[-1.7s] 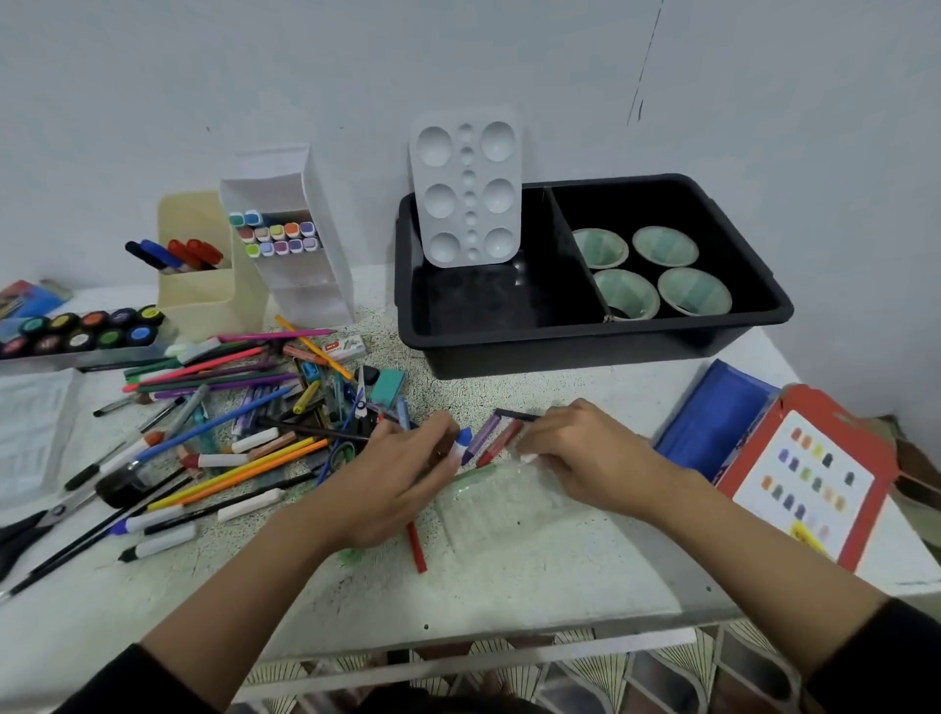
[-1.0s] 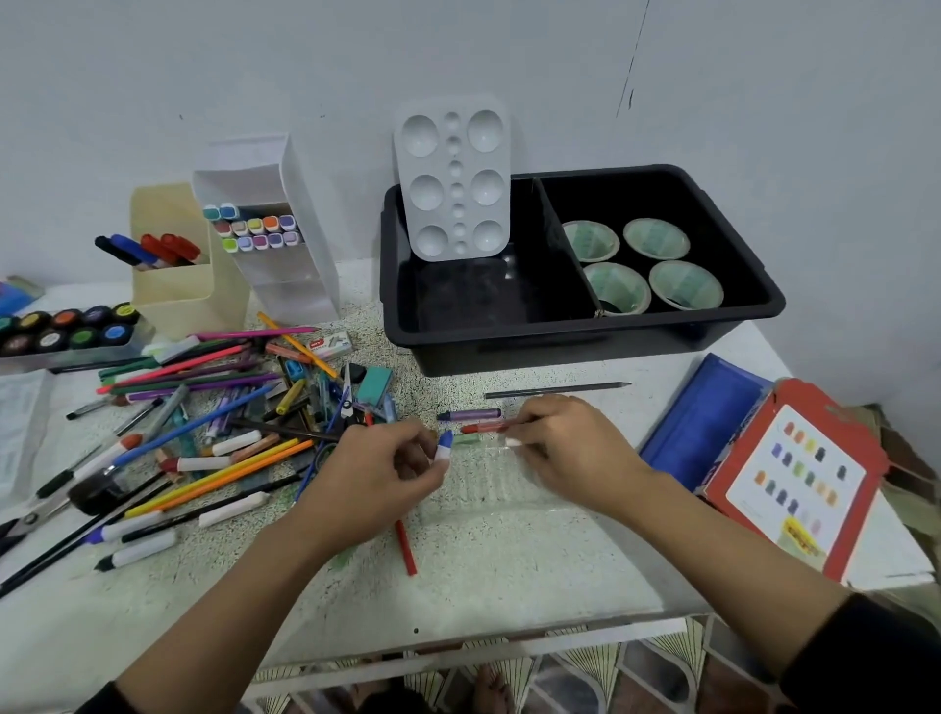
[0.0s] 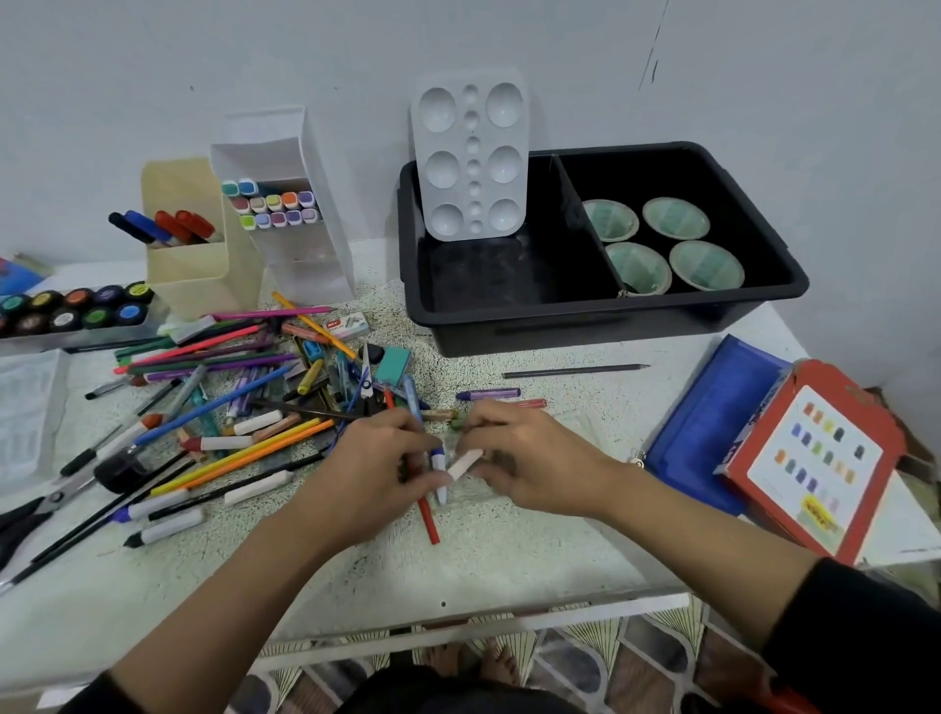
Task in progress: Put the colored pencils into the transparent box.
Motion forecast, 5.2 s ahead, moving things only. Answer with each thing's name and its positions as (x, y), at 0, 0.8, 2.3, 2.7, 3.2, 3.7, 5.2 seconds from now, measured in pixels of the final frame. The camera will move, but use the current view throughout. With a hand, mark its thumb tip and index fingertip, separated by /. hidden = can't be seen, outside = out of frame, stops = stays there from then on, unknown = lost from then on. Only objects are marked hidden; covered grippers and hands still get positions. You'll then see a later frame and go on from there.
white marker with blue cap: (438, 474) (453, 461) stops
white marker with black cap: (166, 527) (166, 527) hidden (158, 525) (137, 539) (224, 454) (488, 458)
all-white marker: (257, 487) (257, 487) (257, 487) (251, 489) (251, 480) (303, 439) (510, 453)
left hand: (456, 477)/(448, 442) (460, 477)/(456, 464) (257, 429)/(257, 439) (189, 515)/(190, 511) (191, 534)/(199, 526) (229, 448)/(244, 460) (507, 487)/(497, 421)
right hand: (473, 464)/(458, 457) (478, 462)/(464, 455) (354, 408)/(346, 405) (251, 486)/(256, 477) (242, 487)/(247, 474) (301, 438)/(282, 437) (490, 456)/(496, 425)

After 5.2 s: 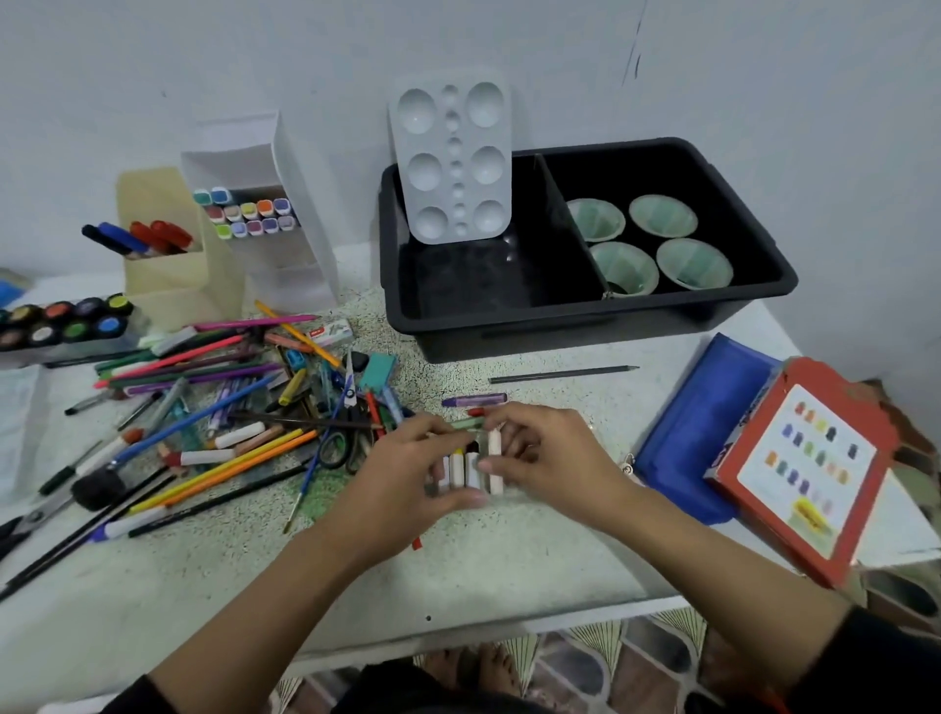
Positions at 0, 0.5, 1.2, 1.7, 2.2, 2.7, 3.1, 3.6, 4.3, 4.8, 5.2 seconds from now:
all-white marker: (496, 461) (485, 480) (485, 476) stops
purple crayon: (475, 399) (475, 399) (475, 399) (475, 399) (468, 399) (345, 369) (110, 402) outside outside outside outside
red crayon: (482, 411) (482, 411) (482, 411) (482, 411) (487, 410) (401, 383) (242, 397) outside outside outside outside
left hand: (491, 497)/(482, 428) (481, 487)/(479, 439) (479, 491)/(478, 448) (470, 453)/(466, 427) (464, 397)/(463, 385) (328, 375)/(325, 374) (115, 411)/(115, 411) outside outside outside outside
right hand: (475, 464)/(480, 432) (489, 466)/(478, 441) (473, 485)/(477, 451) (479, 451)/(483, 447) (509, 409)/(497, 406) (408, 392)/(399, 381) (250, 407)/(229, 383) outside outside outside outside

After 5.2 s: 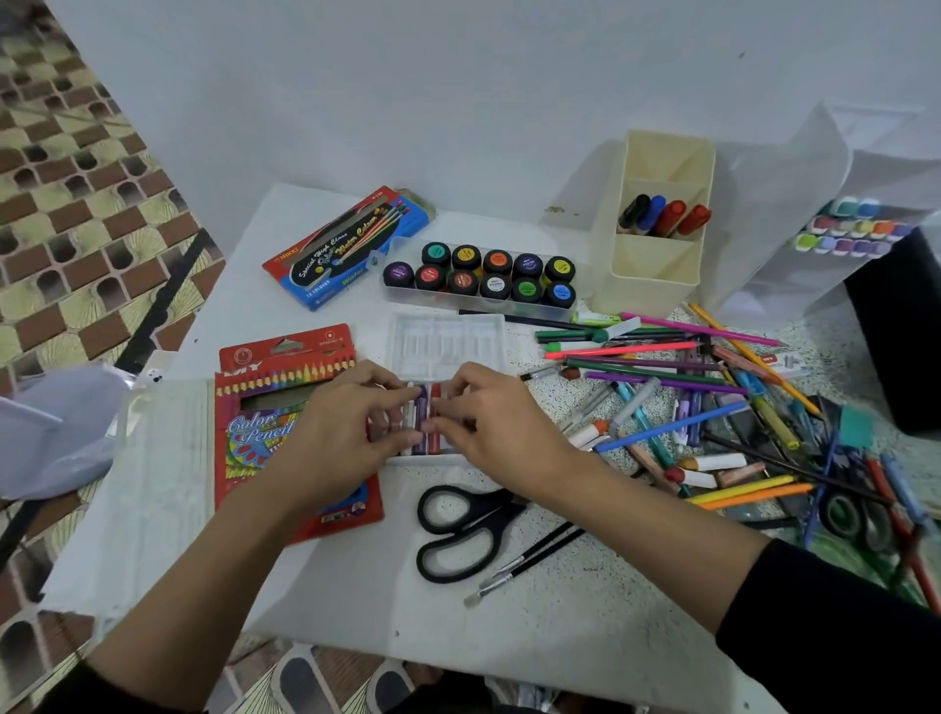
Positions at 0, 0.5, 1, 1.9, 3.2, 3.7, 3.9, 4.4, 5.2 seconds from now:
white marker with light green cap: hidden hidden hidden (562, 356) outside outside outside outside outside
white marker with dark green cap: (617, 328) (617, 328) (606, 323) hidden outside outside outside outside outside
left hand: (420, 436)/(419, 389) (428, 431)/(433, 385) (566, 356)/(566, 337) (575, 374)/(575, 362) outside outside outside outside outside
right hand: (427, 422)/(434, 417) (458, 431)/(444, 402) (629, 333)/(603, 313) (637, 347)/(622, 337) outside outside outside outside outside

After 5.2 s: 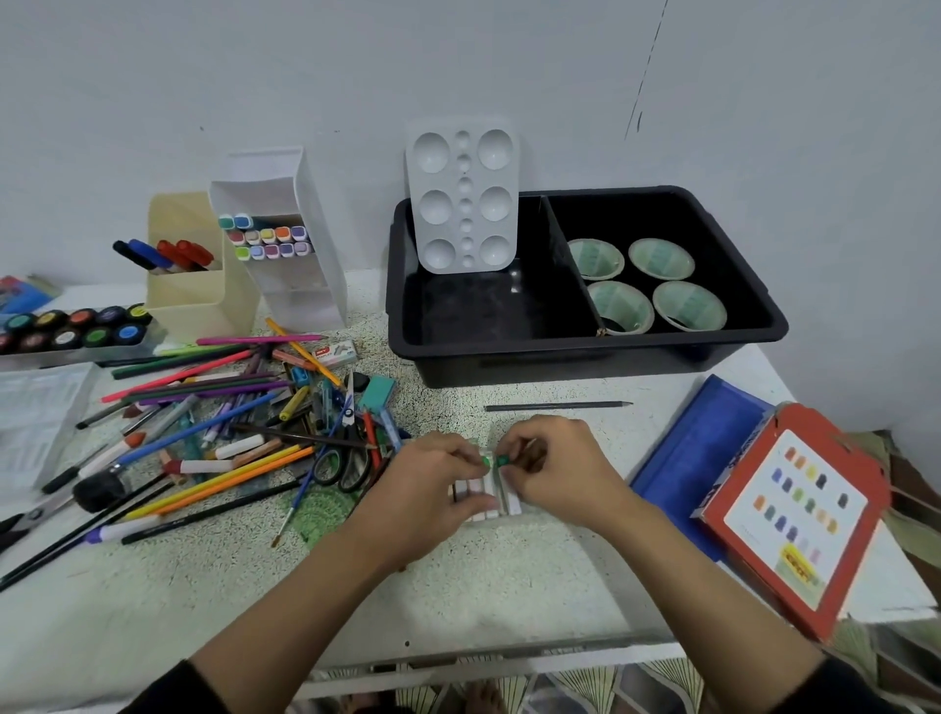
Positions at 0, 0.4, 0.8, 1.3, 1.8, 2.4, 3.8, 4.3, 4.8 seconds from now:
gray crayon: (171, 417) (171, 417) (171, 417) (171, 417) (171, 417) hidden outside outside outside
yellow crayon: (296, 403) (296, 403) (296, 403) (296, 403) (296, 403) (283, 402) (92, 397) (13, 447) (8, 454)
left hand: (502, 498)/(492, 472) (499, 494)/(493, 463) (494, 495)/(487, 462) (482, 494)/(482, 460) (441, 468)/(459, 455) (182, 433)/(188, 416) outside outside outside
right hand: (511, 472)/(497, 466) (490, 477)/(496, 470) (492, 492)/(492, 470) (488, 477)/(492, 469) (477, 465)/(476, 460) (299, 410)/(278, 399) (70, 401)/(66, 400) (3, 441)/outside (7, 445)/outside

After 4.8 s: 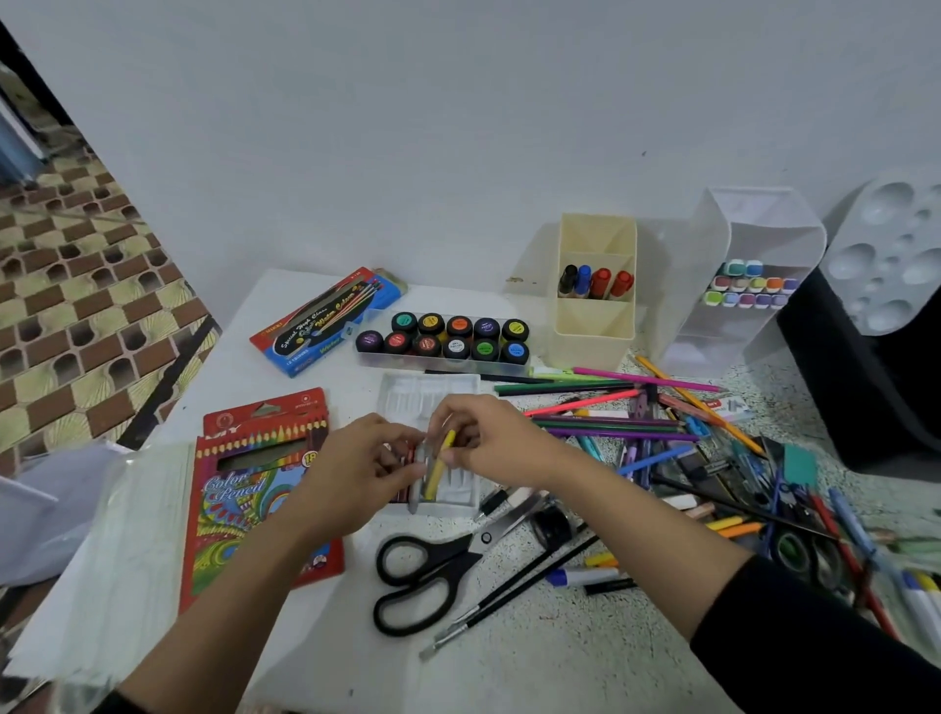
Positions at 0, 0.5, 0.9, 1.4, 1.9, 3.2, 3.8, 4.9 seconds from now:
gray crayon: (416, 481) (417, 469) (406, 443) (416, 422) (413, 460) hidden hidden (419, 465)
black paint jar: (551, 526) (551, 526) (551, 526) (551, 526) (551, 526) (551, 526) (561, 524) (377, 311)
left hand: (425, 463)/(428, 434) (414, 495)/(417, 462) (385, 447)/(397, 434) (414, 411)/(420, 391) (422, 444)/(412, 414) (431, 471)/(445, 442) (446, 467)/(456, 439) (361, 353)/(364, 334)
right hand: (445, 455)/(432, 441) (440, 464)/(441, 435) (430, 457)/(421, 438) (430, 463)/(435, 448) (426, 466)/(434, 452) (515, 501)/(526, 495) (550, 543)/(546, 503) (375, 318)/(376, 304)

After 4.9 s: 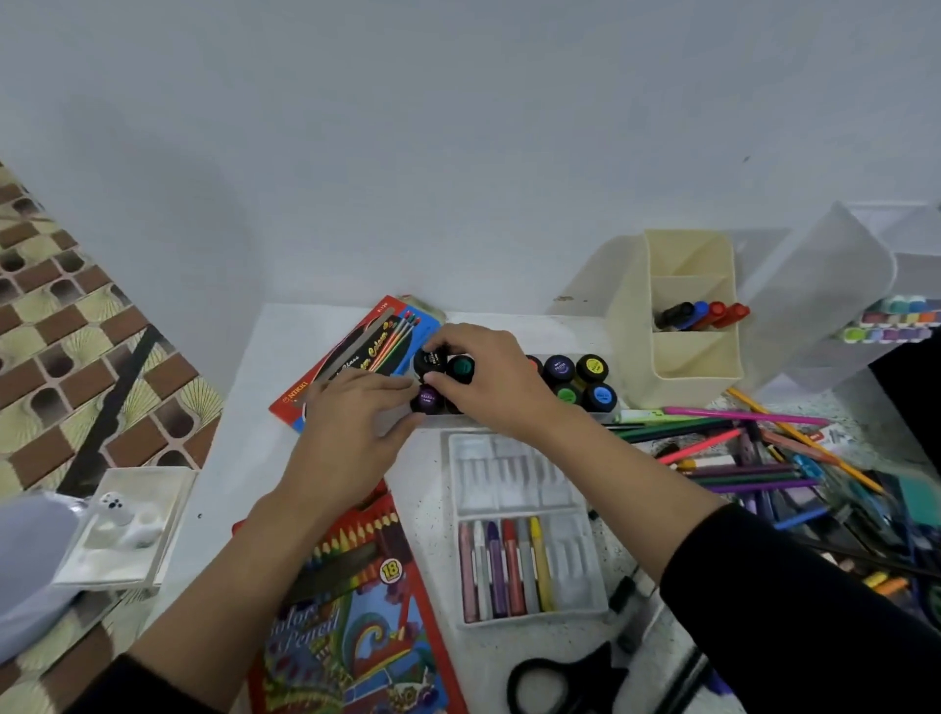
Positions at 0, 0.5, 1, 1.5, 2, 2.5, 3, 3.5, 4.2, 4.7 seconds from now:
white marker with brown cap: hidden hidden hidden hidden hidden hidden (668, 507) (643, 500) (710, 498) (771, 519)
white marker with orange cap: hidden hidden hidden hidden hidden hidden hidden hidden (710, 474) (776, 466)
left hand: (418, 415)/(416, 391) (423, 409)/(415, 389) (437, 401)/(429, 373) (423, 401)/(432, 368) (466, 416)/(466, 377) (637, 517)/(636, 500) (675, 493)/(672, 463) (650, 515)/(654, 501) (697, 476)/(718, 465) (763, 480)/(783, 478)
right hand: (431, 372)/(430, 354) (452, 381)/(432, 367) (495, 377)/(484, 368) (533, 397)/(528, 358) (543, 405)/(537, 366) (743, 514)/(729, 502) (767, 522)/(745, 499) (733, 461)/(708, 456) (730, 467)/(713, 468) (781, 468)/(781, 465)

